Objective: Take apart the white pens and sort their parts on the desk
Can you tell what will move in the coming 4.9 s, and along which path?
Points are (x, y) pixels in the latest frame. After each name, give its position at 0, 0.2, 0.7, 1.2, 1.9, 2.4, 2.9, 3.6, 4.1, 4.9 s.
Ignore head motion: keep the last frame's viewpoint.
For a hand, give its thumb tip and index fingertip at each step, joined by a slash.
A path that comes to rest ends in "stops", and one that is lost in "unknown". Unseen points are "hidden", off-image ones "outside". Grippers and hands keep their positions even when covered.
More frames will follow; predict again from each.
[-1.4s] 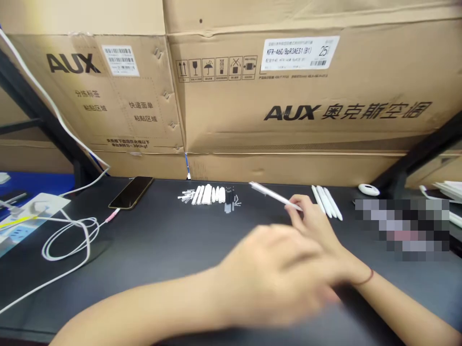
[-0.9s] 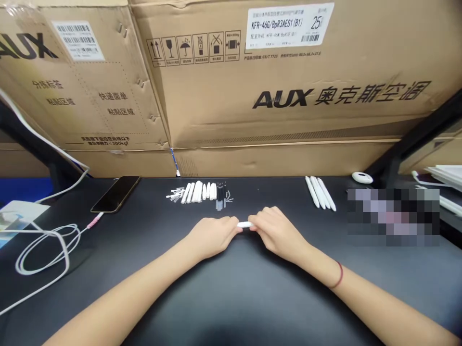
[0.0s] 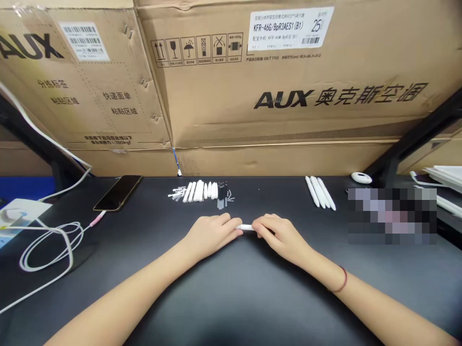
white pen barrel: (239, 227) (236, 223) (234, 218) (223, 214) (213, 215) (217, 213) (217, 213) (207, 205) stops
white tapered pen tip section: (248, 228) (250, 223) (261, 198) (255, 176) (227, 200) (213, 191) stops
short black pen refill: hidden hidden (242, 215) (232, 201) (218, 197) (225, 200) (225, 200) (210, 192) (221, 202) (224, 189)
left hand: (239, 231)/(236, 226) (236, 226)/(234, 225) (236, 220)/(244, 221) (227, 211)/(233, 217) (229, 207)/(230, 217) (222, 208)/(225, 220) (223, 206)/(225, 219) (211, 197)/(217, 209) (211, 196)/(216, 208) (211, 198)/(215, 206)
right hand: (252, 226)/(252, 232) (256, 226)/(254, 229) (265, 198)/(270, 187) (259, 171)/(267, 163) (225, 221)/(221, 192) (210, 203)/(210, 184) (207, 195)/(208, 180) (229, 191)/(229, 190) (230, 204)/(229, 207) (224, 182)/(228, 191)

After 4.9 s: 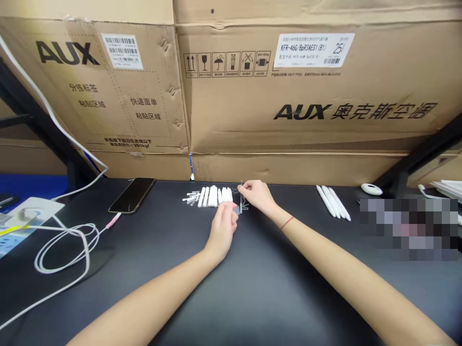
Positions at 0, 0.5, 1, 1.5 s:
white pen barrel: (228, 209) (226, 205) (248, 207) (255, 206)
left hand: (233, 203)/(236, 210) (231, 202)/(235, 207) (240, 208)/(239, 211) (243, 216)/(250, 216)
right hand: (240, 187)/(245, 197) (245, 183)/(250, 198) (258, 200)/(251, 201) (268, 195)/(257, 194)

